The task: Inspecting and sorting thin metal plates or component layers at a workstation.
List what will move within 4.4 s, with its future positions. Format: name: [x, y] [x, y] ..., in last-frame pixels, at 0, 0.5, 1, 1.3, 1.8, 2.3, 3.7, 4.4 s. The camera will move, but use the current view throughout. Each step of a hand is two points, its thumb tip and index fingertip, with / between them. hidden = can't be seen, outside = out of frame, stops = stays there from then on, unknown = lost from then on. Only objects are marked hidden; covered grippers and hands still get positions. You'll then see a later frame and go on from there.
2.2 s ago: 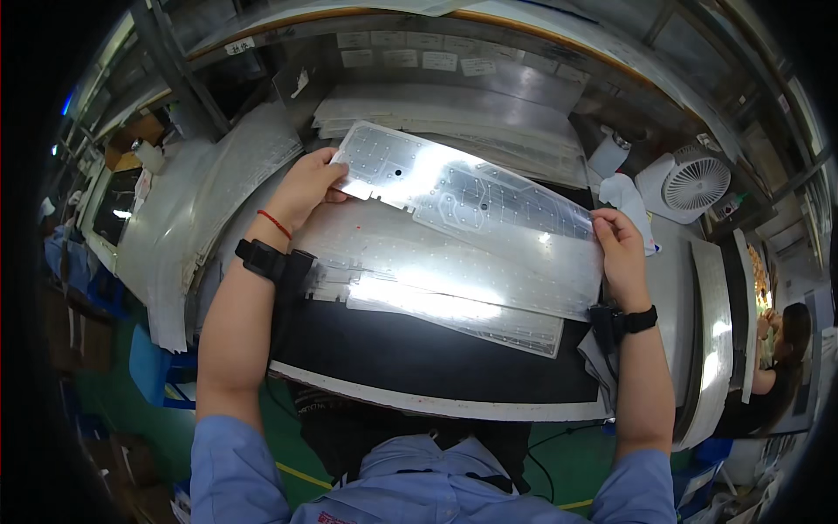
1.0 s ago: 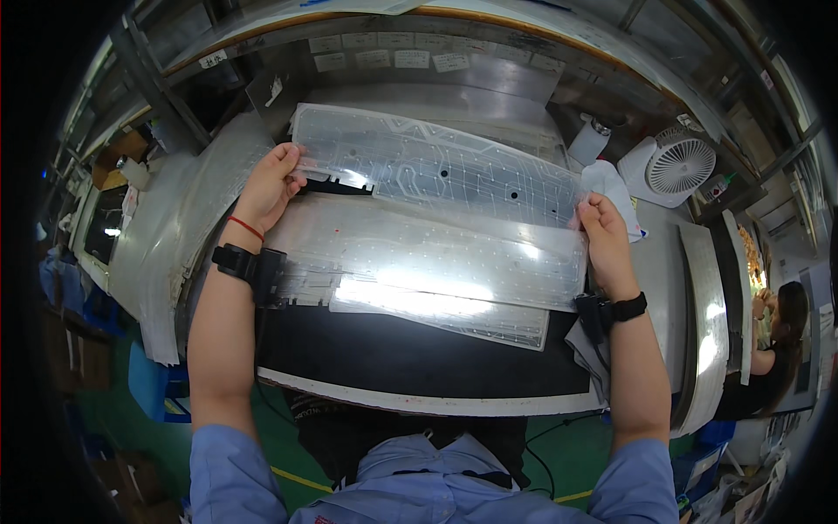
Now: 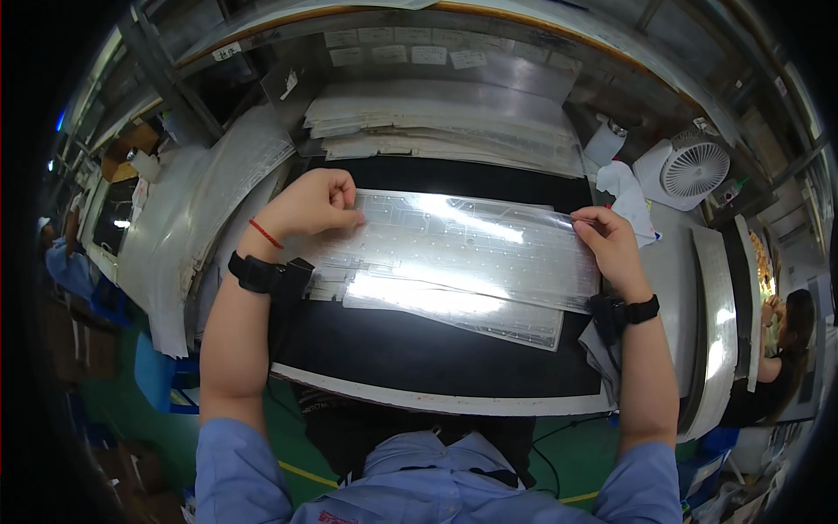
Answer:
clear printed circuit sheet: [461, 244] [462, 246] [461, 246] [462, 246] [462, 245] [461, 245] [455, 213] [462, 162]
left hand: [357, 217]/[341, 207] [354, 222]/[342, 209] [352, 221]/[342, 208] [353, 221]/[344, 207] [354, 222]/[345, 206] [355, 222]/[346, 206] [307, 137]/[325, 142] [311, 138]/[325, 139]
right hand: [578, 226]/[573, 218] [577, 226]/[572, 218] [577, 225]/[572, 217] [577, 226]/[571, 217] [577, 226]/[571, 216] [577, 226]/[571, 216] [588, 217]/[584, 205] [596, 206]/[588, 199]

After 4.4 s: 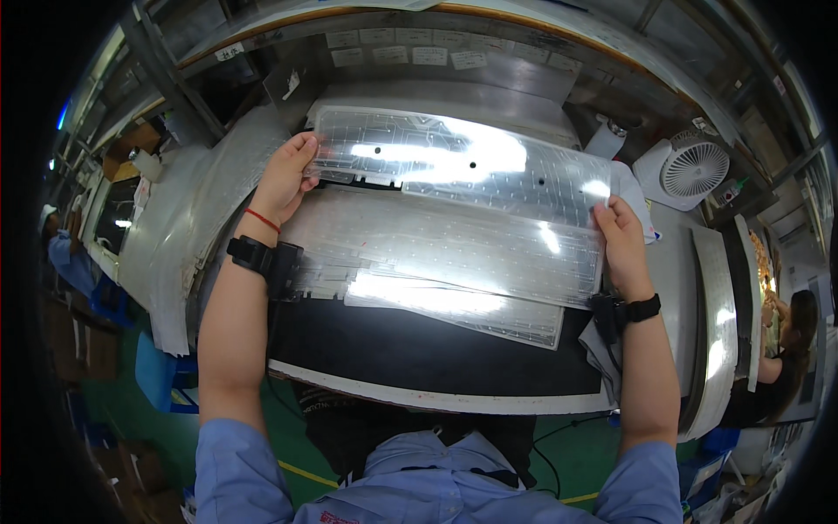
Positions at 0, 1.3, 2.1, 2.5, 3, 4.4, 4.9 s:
left hand: [314, 138]/[327, 139] [364, 242]/[370, 229] [366, 240]/[369, 220] [364, 242]/[370, 218] unknown
right hand: [596, 206]/[589, 199] [573, 230]/[570, 220] stops

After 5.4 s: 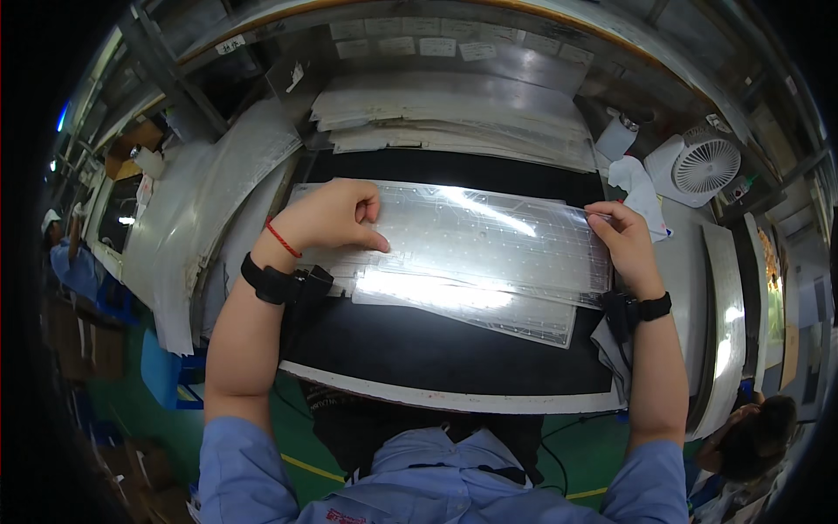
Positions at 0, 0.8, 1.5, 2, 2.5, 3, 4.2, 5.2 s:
clear printed circuit sheet: [474, 237] [469, 227] [454, 112] hidden hidden hidden hidden hidden
left hand: [381, 243]/[363, 224] [328, 140]/[338, 144] [302, 127]/[317, 125] [357, 174]/[362, 159] [372, 208]/[371, 190] [373, 210]/[372, 187] [372, 212]/[371, 182] [322, 138]/[335, 147]
right hand: [592, 221]/[587, 211] [598, 213]/[594, 205] [616, 195]/[611, 187] [579, 248]/[584, 224] [583, 231]/[586, 221] stops

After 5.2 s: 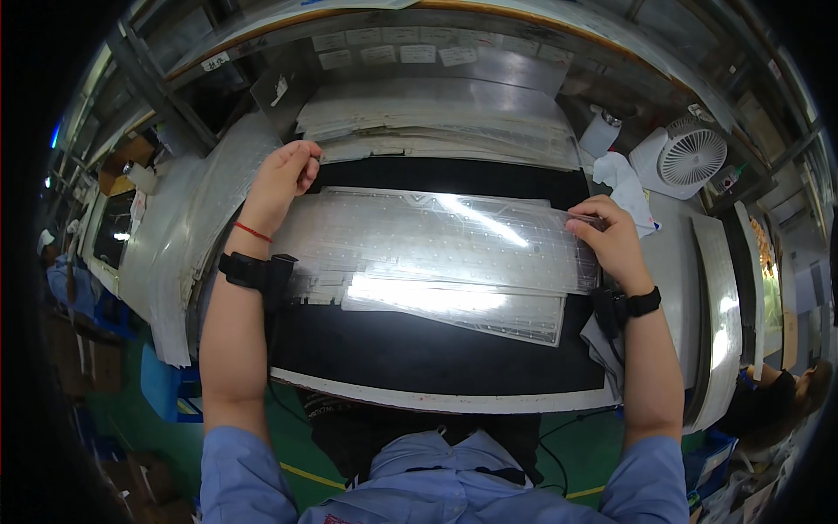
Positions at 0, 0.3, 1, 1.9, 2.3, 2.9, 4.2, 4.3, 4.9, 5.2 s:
clear printed circuit sheet: [456, 241] [459, 235] [459, 200] hidden hidden hidden hidden hidden hidden hidden
clear printed circuit sheet: hidden hidden hidden [432, 243] [443, 243] [457, 237] [466, 198] [467, 195] hidden hidden
left hand: [308, 149]/[321, 157] [314, 147]/[323, 153] [329, 157]/[342, 162] [284, 135]/[298, 127] [285, 141]/[300, 139] [309, 148]/[322, 152] [332, 176]/[345, 178] [332, 176]/[344, 178] [280, 134]/[297, 128] [285, 140]/[300, 133]
right hand: [571, 226]/[573, 215] [577, 221]/[579, 210] [586, 208]/[586, 200] [565, 238]/[563, 214] [590, 206]/[582, 205] [606, 194]/[599, 182] [623, 192]/[619, 182] [623, 192]/[618, 182] [586, 207]/[583, 194] [571, 222]/[569, 200]

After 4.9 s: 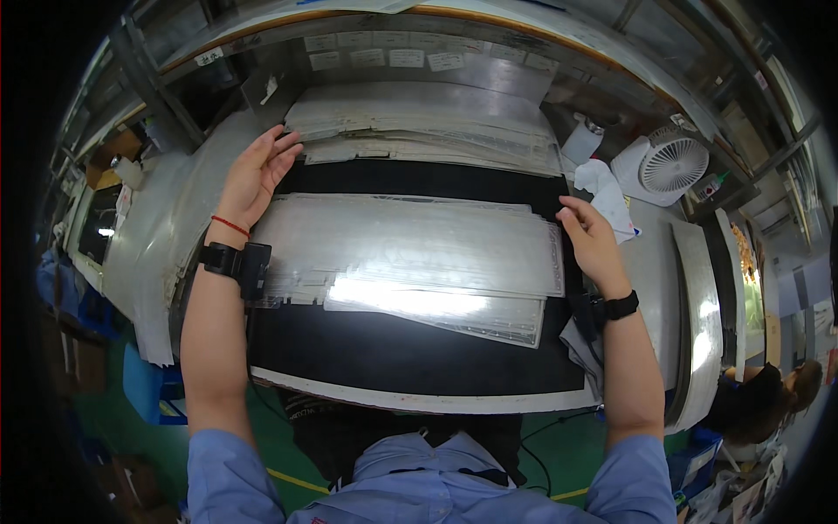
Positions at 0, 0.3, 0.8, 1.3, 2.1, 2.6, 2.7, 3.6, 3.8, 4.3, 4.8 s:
clear printed circuit sheet: [419, 245] [418, 248] [432, 236] [437, 200] [439, 209] [439, 209] [436, 208] [435, 179] [419, 122] hidden hidden
clear printed circuit sheet: hidden hidden hidden hidden hidden hidden hidden hidden hidden [415, 252] [434, 215]
left hand: [267, 133]/[283, 128] [271, 140]/[286, 133] [285, 146]/[300, 147] [301, 158]/[313, 164] [309, 160]/[321, 165] [309, 160]/[322, 163] [307, 158]/[320, 161] [289, 147]/[305, 147] [271, 134]/[289, 129] [271, 139]/[287, 136] [302, 162]/[317, 175]
right hand: [566, 212]/[564, 200] [551, 227]/[550, 205] [566, 211]/[559, 209] [573, 204]/[566, 199] [541, 240]/[549, 205] [552, 227]/[559, 197] [567, 216]/[573, 191] [595, 206]/[587, 196] [579, 203]/[576, 195] [546, 236]/[548, 228] [574, 204]/[567, 208]

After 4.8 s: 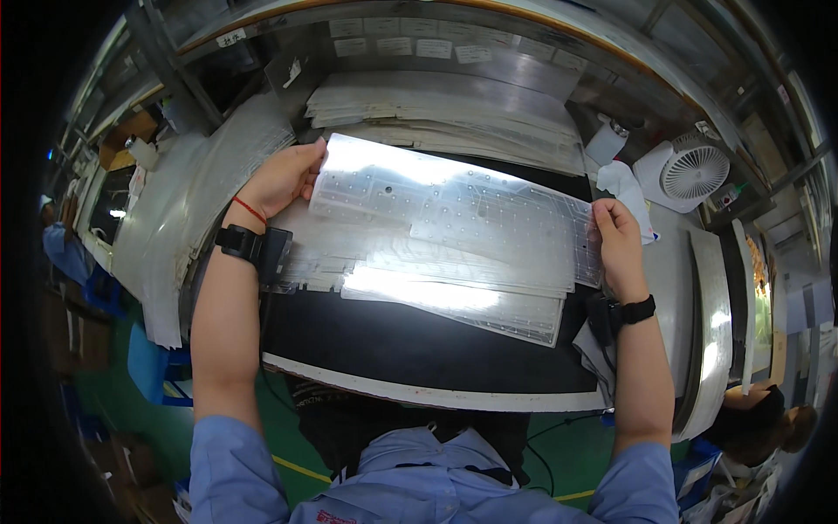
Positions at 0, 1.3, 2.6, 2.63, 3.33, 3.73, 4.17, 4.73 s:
clear printed circuit sheet: [458, 207] [461, 179] hidden hidden hidden hidden hidden hidden
clear printed circuit sheet: hidden hidden [440, 234] [443, 233] [460, 213] [459, 179] hidden hidden
clear printed circuit sheet: hidden hidden hidden hidden hidden hidden [458, 236] [458, 201]
left hand: [326, 146]/[340, 161] [318, 141]/[327, 126] [303, 128]/[314, 123] [304, 129]/[314, 124] [319, 135]/[335, 140] [315, 134]/[329, 140] [295, 121]/[310, 116] [333, 152]/[344, 161]
right hand: [597, 205]/[590, 208] [617, 204]/[615, 195] [573, 224]/[570, 203] [577, 221]/[574, 204] [597, 206]/[591, 203] [601, 201]/[594, 193] [575, 235]/[571, 221] [587, 215]/[582, 208]

